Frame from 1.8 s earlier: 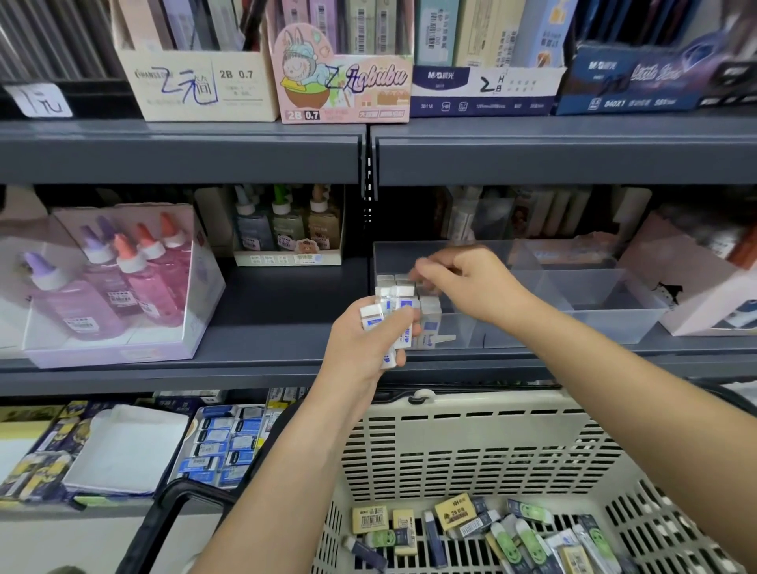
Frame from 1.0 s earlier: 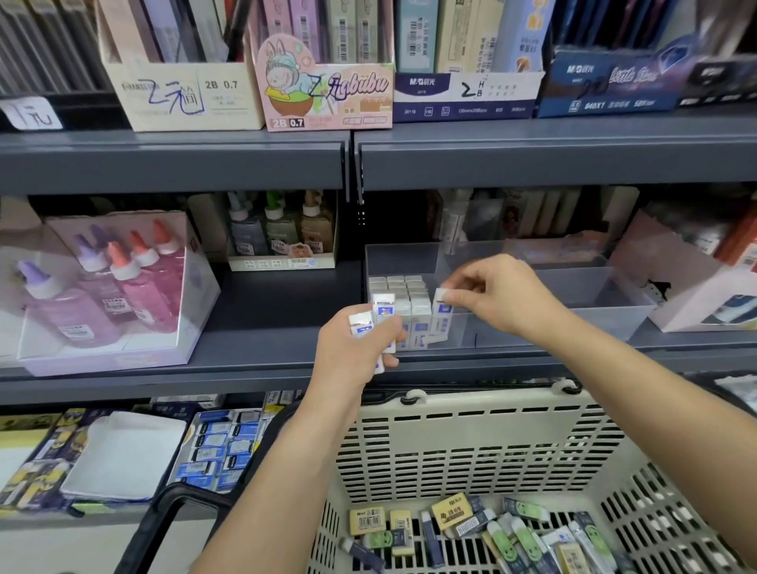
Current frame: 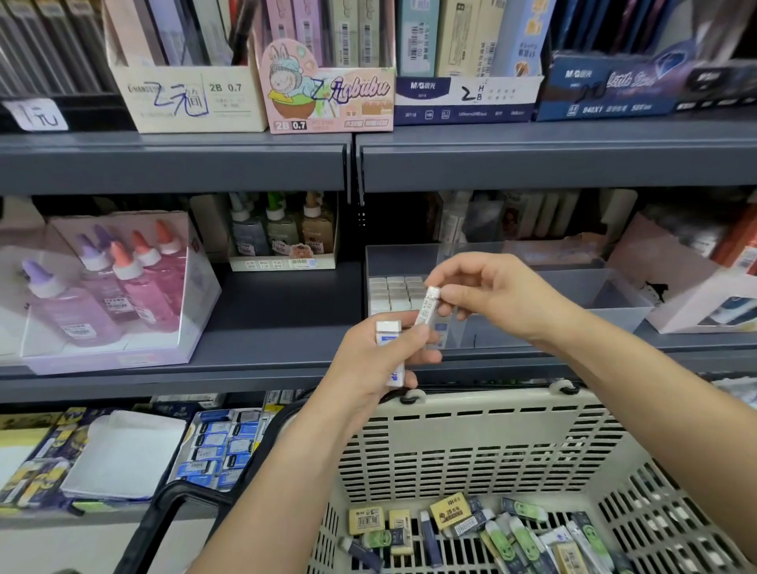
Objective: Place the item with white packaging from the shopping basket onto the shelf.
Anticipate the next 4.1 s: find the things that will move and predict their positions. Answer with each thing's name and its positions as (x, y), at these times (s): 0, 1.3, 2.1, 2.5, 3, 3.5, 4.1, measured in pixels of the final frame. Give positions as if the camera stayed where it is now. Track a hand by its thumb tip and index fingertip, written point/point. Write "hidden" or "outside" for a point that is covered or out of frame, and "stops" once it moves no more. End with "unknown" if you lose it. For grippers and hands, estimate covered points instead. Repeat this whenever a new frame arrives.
white eraser with blue label: (390, 352) (407, 315) (449, 276) (434, 298) hidden hidden hidden
left hand: (426, 326)/(423, 312) (405, 318)/(404, 296) (383, 314)/(361, 285) (393, 324)/(375, 295) (412, 340)/(403, 312) (426, 514)/(426, 516) outside
right hand: (438, 290)/(426, 287) (408, 283)/(402, 286) (451, 267)/(444, 261) (438, 289)/(427, 293) (495, 342)/(478, 334) (465, 542)/(461, 542) outside

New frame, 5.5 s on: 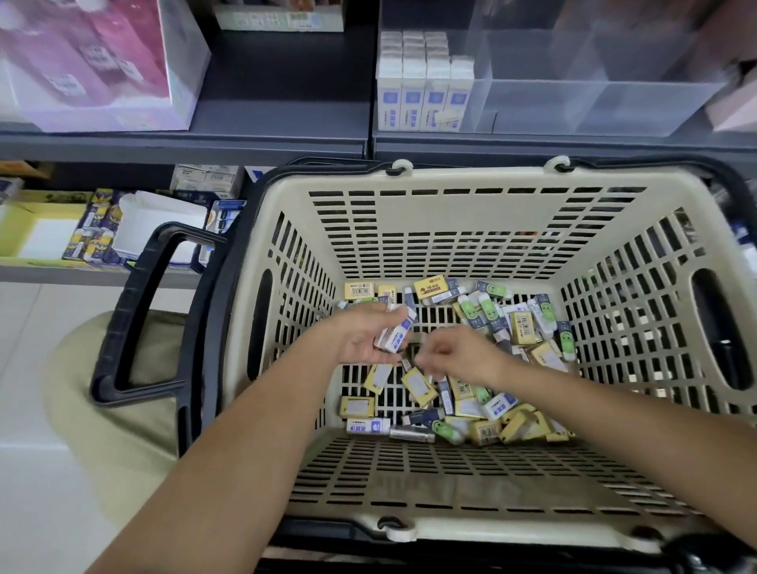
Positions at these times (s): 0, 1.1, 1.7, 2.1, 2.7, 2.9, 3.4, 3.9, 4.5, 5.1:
white eraser with blue label: (500, 405) (500, 405) (500, 405) (500, 405) (500, 405) (503, 404) (494, 412) (475, 368) (485, 194) (470, 18)
white eraser with blue label: (368, 426) (368, 426) (363, 426) (415, 390) (429, 353) (428, 355) (423, 349) (425, 347) (446, 202) (417, 82)
white eraser with blue label: hidden (419, 360) (404, 312) (411, 316) (413, 343) (412, 348) (408, 342) (411, 340) (426, 201) (397, 93)
white eraser with blue label: (397, 333) (390, 369) (389, 330) (396, 330) (404, 340) (403, 344) (398, 339) (401, 337) (413, 192) (382, 89)
white eraser with blue label: (384, 337) (377, 366) hidden hidden hidden hidden hidden hidden (401, 190) (366, 90)
left hand: (409, 312)/(411, 323) (426, 349)/(417, 367) (411, 311)/(407, 303) (416, 319)/(418, 314) (440, 332)/(432, 322) (436, 338)/(434, 329) (434, 329)/(431, 322) (438, 328)/(436, 318) (448, 218)/(445, 189) (420, 101)/(403, 75)
right hand: (410, 370)/(413, 372) (413, 345)/(416, 341) (378, 422)/(380, 413) (418, 377)/(413, 369) (479, 347)/(479, 345) (504, 394)/(489, 377) (494, 409)/(481, 389) (481, 373)/(483, 365) (500, 193)/(500, 175) (480, 11)/(470, 7)

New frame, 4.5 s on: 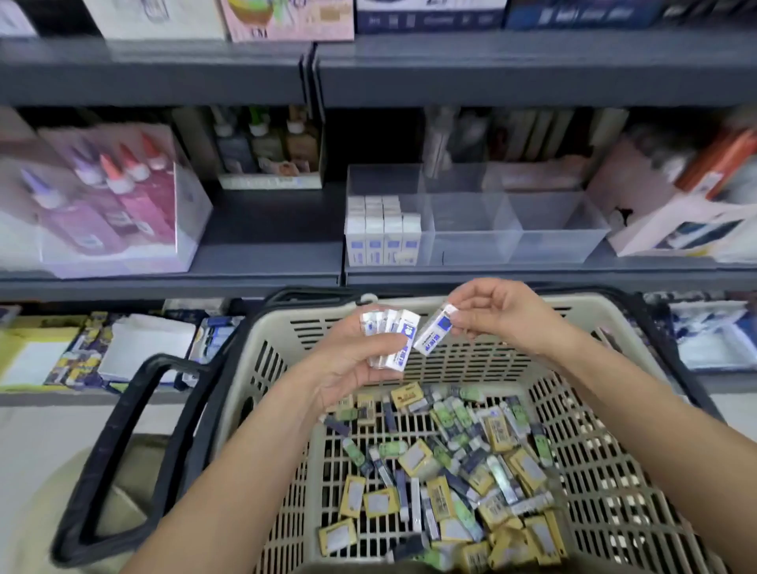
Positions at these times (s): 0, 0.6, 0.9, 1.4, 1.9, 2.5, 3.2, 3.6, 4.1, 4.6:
white eraser with blue label: (435, 329) (412, 198) (410, 218) hidden hidden hidden hidden hidden hidden hidden
white eraser with blue label: (402, 340) (372, 248) (375, 244) (392, 238) (407, 191) hidden hidden hidden hidden hidden
white eraser with blue label: (389, 333) (360, 250) (363, 250) (376, 249) (362, 252) (380, 248) (413, 193) (410, 210) hidden hidden
white eraser with blue label: (377, 325) (349, 247) (350, 245) (361, 243) (347, 240) (360, 240) (356, 251) (366, 249) (385, 257) (438, 209)
white eraser with blue label: (368, 324) (337, 250) (339, 249) (351, 245) (336, 242) (346, 244) (337, 248) (342, 249) (358, 254) (363, 253)
left hand: (408, 348)/(405, 320) (378, 257)/(365, 235) (379, 253)/(370, 235) (393, 245)/(383, 231) (364, 241)/(362, 229) (378, 237)/(379, 231) (364, 243)/(357, 231) (370, 243)/(365, 233) (382, 254)/(388, 241) (366, 246)/(371, 238)
right hand: (451, 322)/(448, 309) (420, 189)/(413, 186) (419, 205)/(406, 211) (400, 222)/(395, 225) (416, 185)/(410, 184) (385, 225)/(376, 225) (419, 182)/(417, 174) (417, 197)/(410, 203) (391, 247)/(375, 231) (439, 202)/(437, 189)

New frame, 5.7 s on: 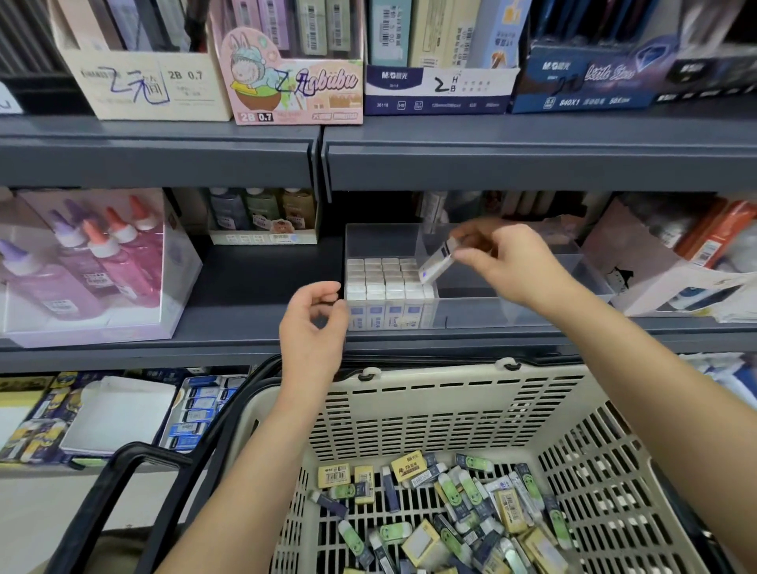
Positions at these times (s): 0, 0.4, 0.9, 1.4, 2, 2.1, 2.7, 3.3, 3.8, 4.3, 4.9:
white eraser with blue label: (439, 260) (431, 262) (427, 276) (432, 275) (428, 301) stops
bunch of white erasers: hidden hidden hidden hidden hidden hidden hidden (475, 521) (466, 523) (460, 519) (424, 512)
left hand: (344, 302)/(341, 284) (356, 311)/(347, 282) (358, 312)/(348, 281) (358, 311)/(348, 282) (415, 372)/(422, 348) (458, 413)/(468, 390) (479, 538)/(480, 517) (468, 538)/(464, 490) (458, 546)/(451, 510) (459, 553)/(446, 532) (423, 456)/(442, 492)
right hand: (451, 249)/(447, 239) (442, 242)/(434, 231) (436, 265)/(439, 254) (430, 259)/(437, 254) (479, 362)/(466, 345) (490, 426)/(478, 412) (549, 460)/(532, 456) (492, 550)/(472, 483) (477, 562)/(461, 516) (466, 552)/(456, 519) (431, 530)/(421, 510)

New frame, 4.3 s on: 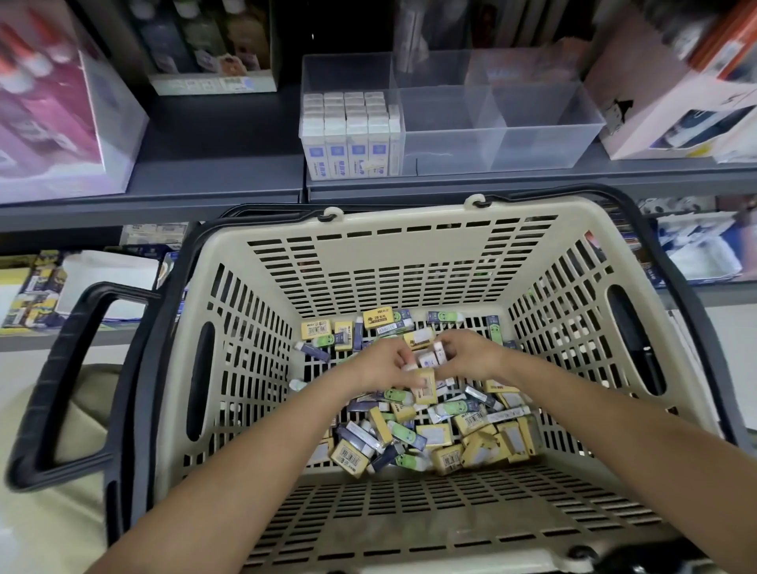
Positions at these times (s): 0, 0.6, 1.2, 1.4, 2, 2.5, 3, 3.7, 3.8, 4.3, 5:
white eraser with blue label: hidden hidden hidden hidden hidden hidden (425, 364) (396, 309) (405, 303) (375, 330) (363, 338)
white eraser with blue label: hidden hidden (417, 360) (421, 361) (373, 344) (364, 350) (360, 351) (365, 346) (361, 349) (359, 343) (343, 276)
bunch of white erasers: (428, 356) (393, 349) (369, 349) (370, 347) (363, 358) (356, 362) (350, 362) (356, 361) (352, 362) (352, 358) (344, 350)
left hand: (425, 381)/(415, 366) (394, 305)/(413, 336) (390, 328)/(385, 318) (380, 327)/(382, 319) (386, 323)/(383, 317) (383, 334)/(375, 324) (379, 334)/(375, 328) (379, 319)/(378, 322) (375, 322)/(372, 323) (368, 306)/(377, 323) (376, 323)/(372, 316)
right hand: (432, 380)/(425, 358) (397, 360)/(390, 346) (433, 366)/(424, 344) (432, 366)/(427, 351) (387, 345)/(391, 340) (416, 411)/(403, 347) (421, 379)/(420, 351) (393, 339)/(402, 330) (399, 329)/(410, 312) (379, 341)/(369, 326) (399, 344)/(399, 339)

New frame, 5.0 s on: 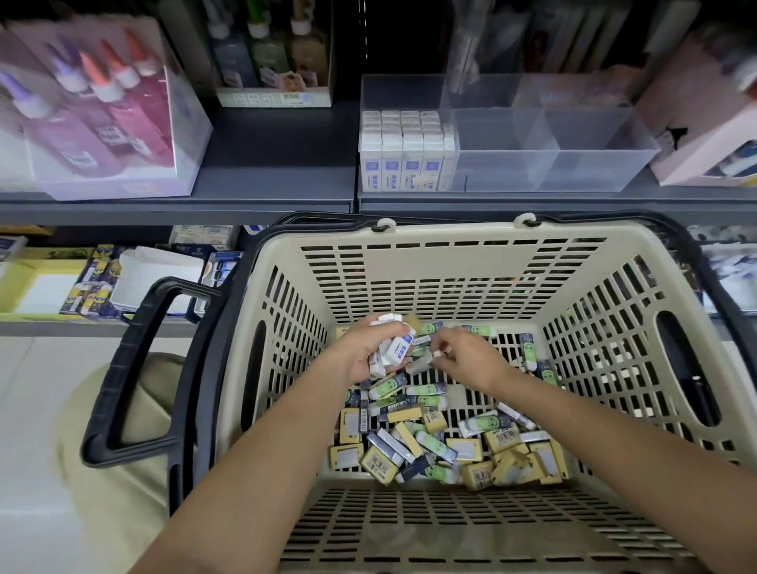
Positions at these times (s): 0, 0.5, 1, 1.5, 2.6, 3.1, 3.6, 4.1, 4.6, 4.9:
white eraser with blue label: (421, 362) (437, 286) (465, 146) (459, 94) hidden hidden hidden hidden hidden hidden
white eraser with blue label: (399, 348) (390, 264) (389, 200) (386, 201) (371, 184) (387, 86) (375, 118) hidden hidden hidden
white eraser with blue label: (389, 286) (383, 221) (372, 161) (367, 161) (346, 155) (334, 159) (330, 159) (339, 150) (356, 128) (366, 131)
bunch of white erasers: (380, 359) (365, 264) (365, 188) (360, 187) (346, 193) (337, 197) (331, 198) (328, 189) (331, 178) (332, 177)
left hand: (413, 334)/(408, 327) (407, 241)/(405, 210) (401, 176)/(388, 144) (396, 177)/(385, 145) (373, 150)/(364, 136) (335, 153)/(340, 145) (330, 152)/(329, 146) (338, 131)/(340, 125) (350, 147)/(343, 137) (342, 154)/(336, 133)
right hand: (433, 356)/(433, 351) (457, 282)/(451, 267) (488, 127)/(492, 129) (481, 78)/(481, 76) (370, 145)/(371, 147) (406, 71)/(400, 64) (375, 102)/(370, 116) (333, 114)/(334, 116) (351, 101)/(345, 94) (369, 108)/(367, 98)

